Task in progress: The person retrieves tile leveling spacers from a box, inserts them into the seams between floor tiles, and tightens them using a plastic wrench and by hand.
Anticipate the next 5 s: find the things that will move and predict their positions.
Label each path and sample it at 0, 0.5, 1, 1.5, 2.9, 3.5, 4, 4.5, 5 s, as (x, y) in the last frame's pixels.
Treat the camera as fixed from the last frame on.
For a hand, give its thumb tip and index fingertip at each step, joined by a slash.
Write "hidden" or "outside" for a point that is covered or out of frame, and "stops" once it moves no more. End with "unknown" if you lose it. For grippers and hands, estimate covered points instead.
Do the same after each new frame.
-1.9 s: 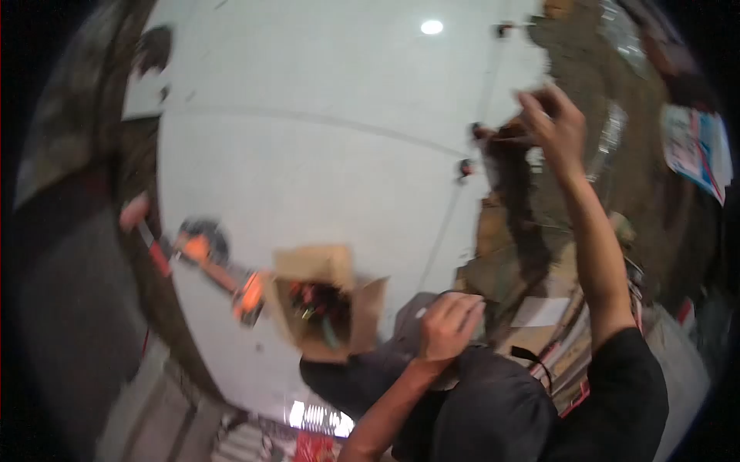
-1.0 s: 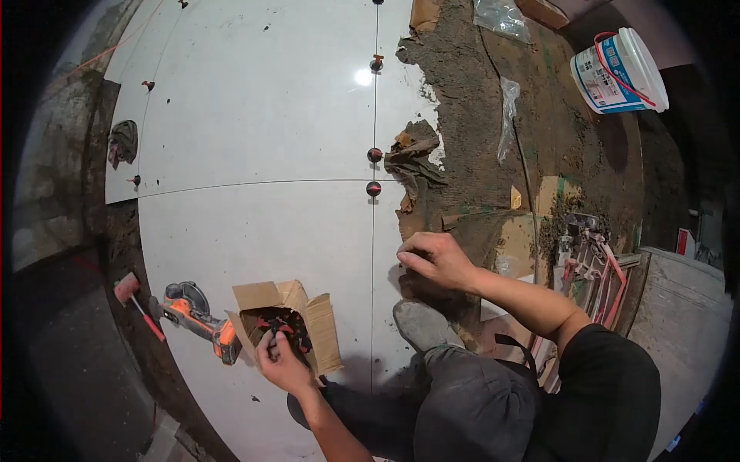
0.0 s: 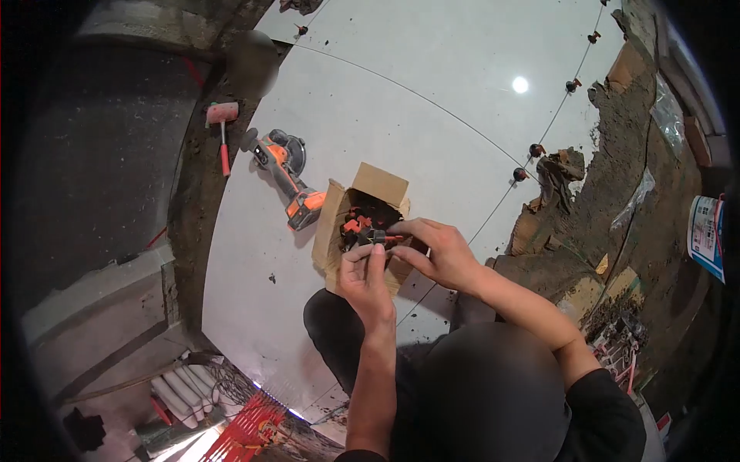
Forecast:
black and red tile leveling spacer: (376, 237) (386, 241) (508, 162) (514, 145) (515, 153) (510, 153) (506, 154) (515, 155) (516, 157)
left hand: (374, 248)/(372, 247) (364, 236)/(362, 223) (380, 245)/(380, 237) (457, 257)/(458, 245) (481, 207)/(483, 193) (481, 221)/(485, 211) (486, 221)/(489, 211) (525, 153)/(515, 153) (519, 152)/(508, 152)
right hand: (402, 246)/(400, 233) (406, 243)/(401, 245) (519, 171)/(517, 162) (525, 148)/(523, 140) (523, 155)/(523, 149) (513, 157)/(514, 156) (508, 150)/(515, 153) (532, 154)/(530, 148) (518, 159)/(519, 148)

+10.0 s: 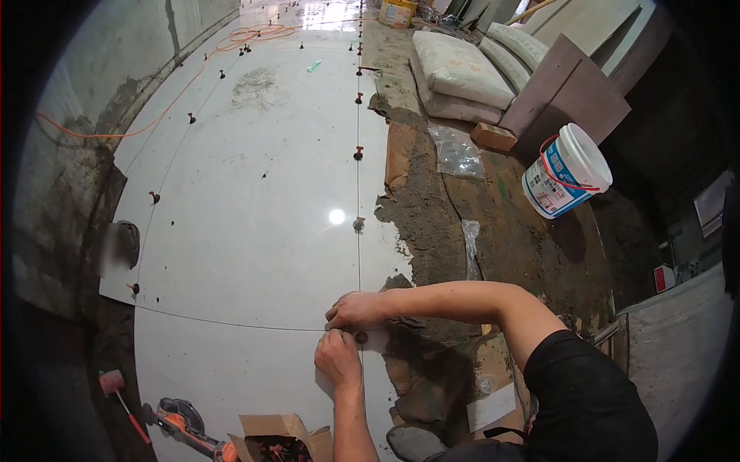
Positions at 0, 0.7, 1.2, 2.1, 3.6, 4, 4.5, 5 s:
left hand: (342, 334)/(340, 339) (341, 331)/(338, 338) (343, 332)/(338, 336) (340, 331)/(340, 333) (352, 365)/(340, 359) (363, 365)/(337, 348) (352, 346)/(324, 329) (339, 345)/(322, 327)
right hand: (348, 334)/(340, 328) (351, 333)/(345, 325) (350, 332)/(347, 326) (346, 331)/(342, 323) (387, 339)/(391, 330) (403, 331)/(406, 329) stops

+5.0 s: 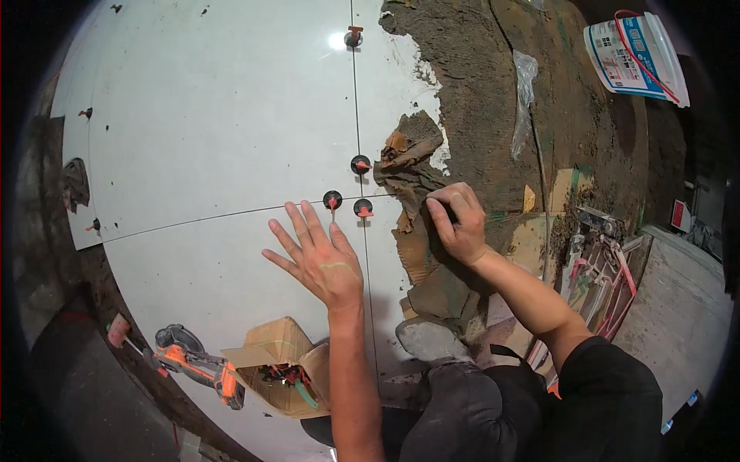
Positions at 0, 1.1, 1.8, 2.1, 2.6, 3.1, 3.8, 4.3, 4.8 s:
left hand: (331, 228)/(302, 204) (335, 205)/(331, 216) (333, 206)/(332, 209) (319, 357)/(309, 355) outside outside outside (308, 457)/(304, 453) (269, 384)/(277, 381)
right hand: (431, 202)/(433, 198) (340, 205)/(344, 200) (335, 210)/(339, 202) (364, 259)/(360, 243) (412, 237)/(415, 231) unknown

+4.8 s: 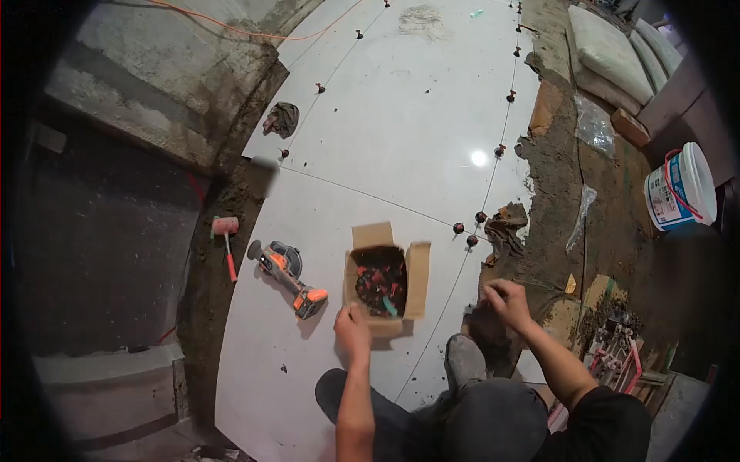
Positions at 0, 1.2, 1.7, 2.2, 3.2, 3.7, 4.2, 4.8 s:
orange and gray angle grinder: (286, 277) (269, 286) (262, 307) stops
black and red tile leveling spacer: hidden hidden hidden hidden hidden (308, 151) (265, 171) (259, 175)
left hand: (354, 304)/(355, 312) (270, 296)/(263, 295) (241, 357)/(237, 359) (301, 182)/(294, 165) (294, 180)/(284, 166) (293, 155)/(302, 154) (259, 172)/(263, 171) (254, 177)/(257, 176)
right hand: (487, 291)/(487, 288) (530, 229)/(535, 229) (532, 230)/(535, 229) (540, 188)/(543, 193) (359, 166)/(362, 155) (309, 159)/(314, 145) (285, 182)/(289, 166) (299, 159)/(312, 142)

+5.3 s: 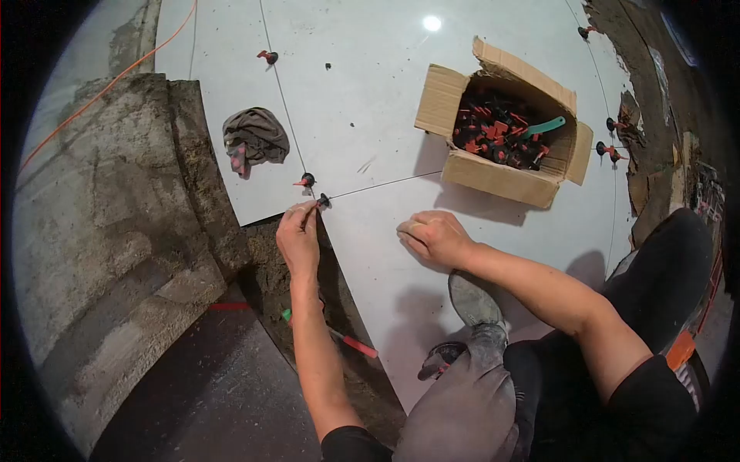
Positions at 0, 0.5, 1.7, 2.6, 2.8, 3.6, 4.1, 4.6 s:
left hand: (312, 211)/(312, 203) (321, 211)/(322, 199) (327, 199)/(321, 207) (321, 204)/(321, 210) stops
right hand: (406, 238)/(404, 232) (399, 222)/(417, 222) (332, 206)/(330, 201) (333, 206)/(330, 200) (334, 202)/(334, 198) (332, 203)/(331, 197) (327, 206)/(320, 198) (330, 207)/(327, 196)

